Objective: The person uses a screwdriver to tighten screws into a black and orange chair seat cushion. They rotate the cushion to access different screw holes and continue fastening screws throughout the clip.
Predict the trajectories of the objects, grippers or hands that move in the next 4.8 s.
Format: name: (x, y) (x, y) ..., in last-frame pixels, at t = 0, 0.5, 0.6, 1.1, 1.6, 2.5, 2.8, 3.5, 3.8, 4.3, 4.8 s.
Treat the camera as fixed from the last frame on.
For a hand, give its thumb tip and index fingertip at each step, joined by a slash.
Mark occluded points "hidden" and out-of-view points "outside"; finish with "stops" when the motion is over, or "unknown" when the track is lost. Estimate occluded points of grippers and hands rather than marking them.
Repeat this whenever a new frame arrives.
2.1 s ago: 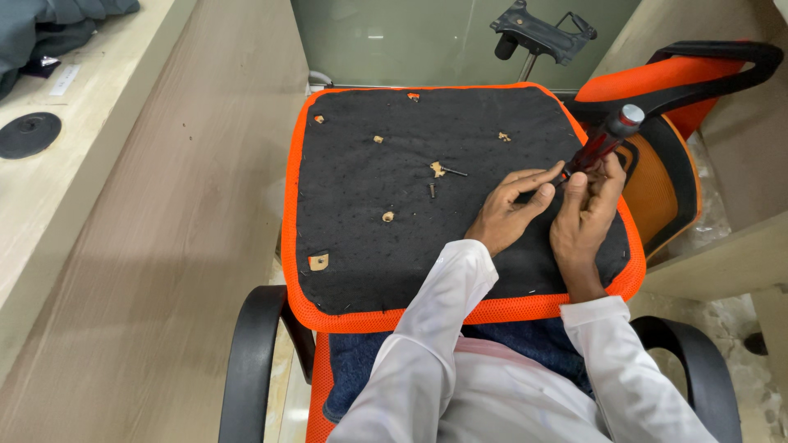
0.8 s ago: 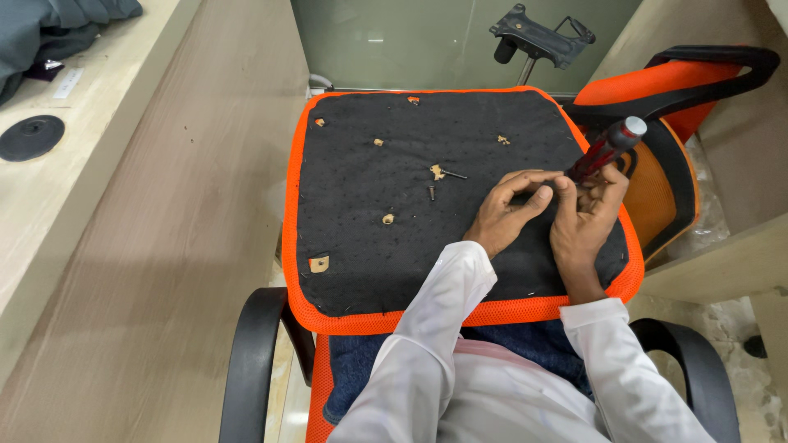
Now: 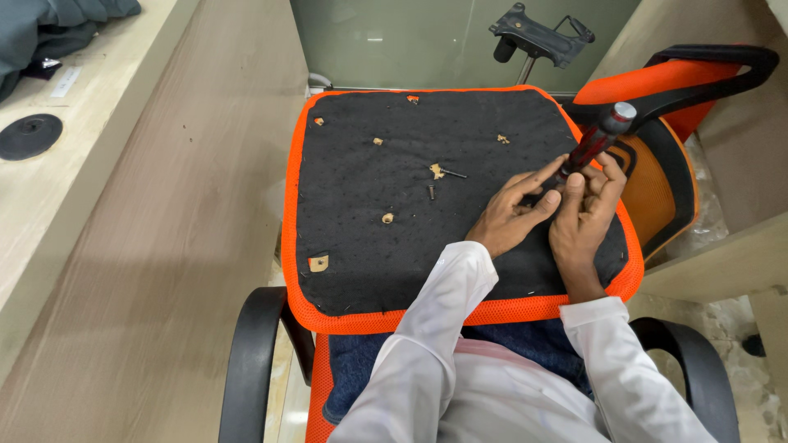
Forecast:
right hand: (574, 176)/(597, 156) (563, 175)/(598, 157) (566, 176)/(593, 154) (562, 178)/(592, 158) (567, 176)/(601, 155) (561, 179)/(584, 166) (567, 173)/(590, 156) (560, 174)/(587, 162) (570, 176)/(594, 153) stops

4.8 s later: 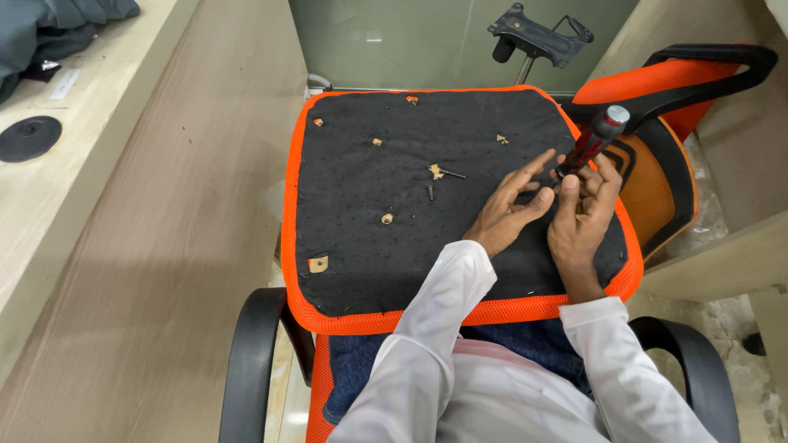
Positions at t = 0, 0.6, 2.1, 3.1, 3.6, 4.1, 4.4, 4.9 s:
red and black screwdriver: (580, 154) (579, 154) (587, 162) (583, 159) (587, 155) (595, 153) (599, 157) (599, 157)
left hand: (548, 193)/(549, 159) (552, 197)/(557, 164) (550, 193)/(558, 176) (554, 196)/(559, 177) (558, 200)/(562, 168) (537, 221)/(552, 177) (535, 211)/(545, 189) (539, 207)/(538, 193)
right hand: (566, 177)/(593, 154) (566, 175)/(598, 150) (563, 175)/(590, 159) (554, 180)/(591, 161) (575, 172)/(587, 155) stops

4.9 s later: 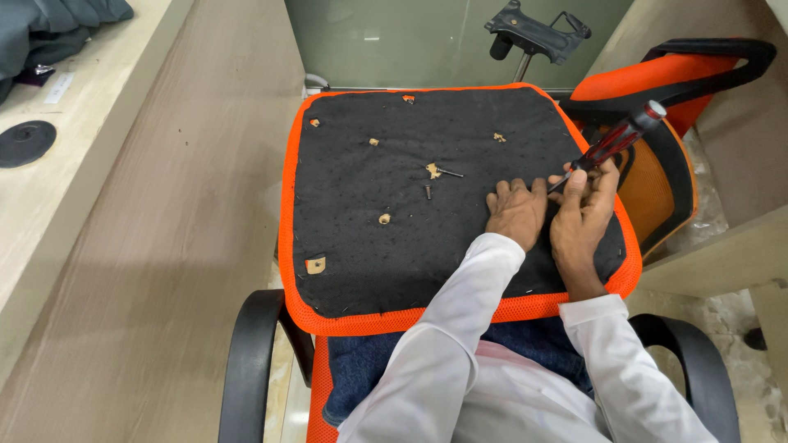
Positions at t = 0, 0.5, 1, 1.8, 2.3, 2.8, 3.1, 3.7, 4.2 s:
red and black screwdriver: (597, 155) (594, 152) (604, 156) (574, 154) (584, 153) (590, 154) (592, 152) (600, 155) (613, 164)
right hand: (579, 170)/(589, 153) (574, 170)/(587, 153) (585, 171)/(597, 153) (544, 176)/(582, 155) (557, 174)/(586, 153) (566, 171)/(585, 155) (567, 171)/(588, 153) (575, 170)/(599, 152) (585, 173)/(610, 161)

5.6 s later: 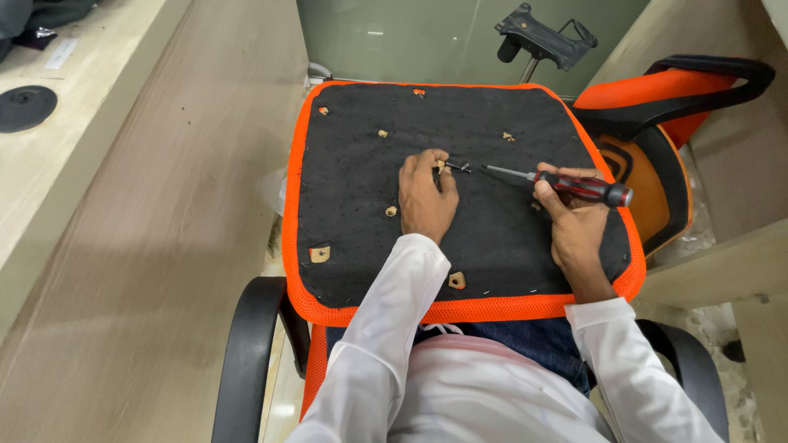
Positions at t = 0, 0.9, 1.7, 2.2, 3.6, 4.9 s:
black and orange seat cushion: (456, 199) (453, 200) (452, 200) (454, 202) (458, 198) (436, 197)
red and black screwdriver: (560, 182) (589, 174) (595, 185) (594, 182) (598, 211) (586, 174)
left hand: (446, 174)/(445, 159) (461, 192)/(424, 159) (468, 188)/(426, 157) (382, 174)/(370, 156) (346, 141)/(314, 127) (413, 168)/(374, 139)
right hand: (541, 184)/(564, 172) (599, 172)/(594, 169) (605, 185)/(603, 183) (603, 183)/(596, 181) (607, 210)/(602, 212) (591, 174)/(587, 169)

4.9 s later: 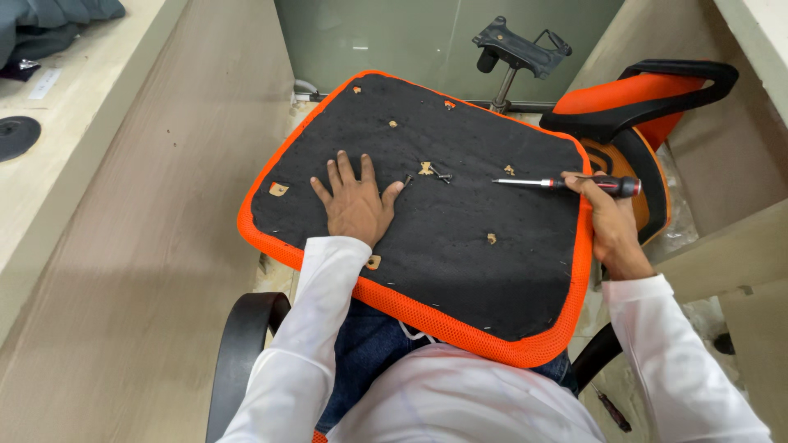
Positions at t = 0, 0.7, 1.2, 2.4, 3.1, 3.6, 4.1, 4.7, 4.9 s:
black and orange seat cushion: (425, 209) (429, 211) (433, 210) (435, 205) (439, 216) (438, 216) (445, 222) stops
red and black screwdriver: (569, 183) (571, 192) (577, 206) (581, 187) (596, 227) (566, 191) (568, 222) (570, 233) (559, 219)
left hand: (400, 182)/(362, 154) (433, 222)/(398, 192) (428, 221)/(398, 186) (419, 218)/(395, 174) (396, 213)/(393, 177) (394, 207)/(389, 174) (397, 205)/(382, 175) stops
right hand: (574, 183)/(570, 178) (577, 188)/(589, 191) (581, 204)/(596, 207) (593, 180)/(590, 181) (607, 216)/(602, 233) (568, 183)/(552, 184) (571, 210)/(554, 207) (579, 219)/(557, 216) (567, 206)/(548, 207)

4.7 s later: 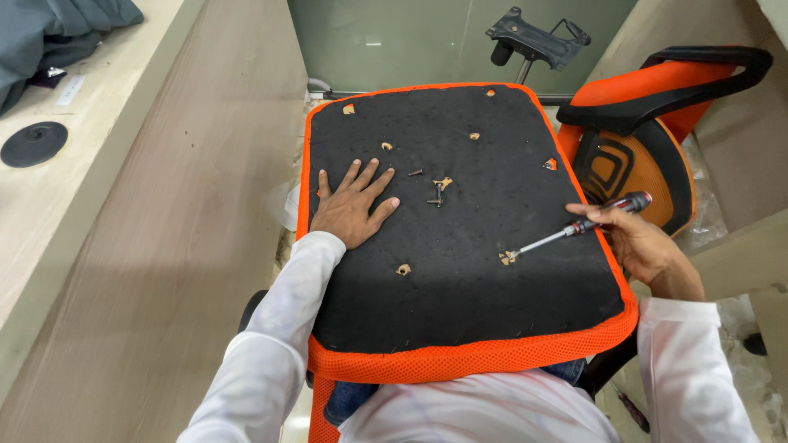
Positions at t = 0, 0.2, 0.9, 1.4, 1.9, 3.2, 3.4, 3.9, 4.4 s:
red and black screwdriver: (584, 225) (572, 212) (580, 232) (587, 224) (644, 196) (586, 202) (587, 207) (600, 226) (597, 236)
left hand: (398, 202)/(390, 172) (399, 202)/(389, 174) (402, 200)/(396, 172) (402, 197)/(395, 169) (435, 187)/(422, 154) (539, 246)/(532, 214) (540, 250)/(534, 218) (539, 261)/(541, 227) (523, 262)/(528, 230)
right hand: (593, 211)/(570, 208) (580, 198)/(561, 200) (589, 220)/(570, 216) (602, 213)/(582, 212) (669, 184)/(653, 181) (567, 195)/(562, 182) (566, 204)/(565, 187) (583, 220)/(582, 198) (583, 229)/(583, 210)

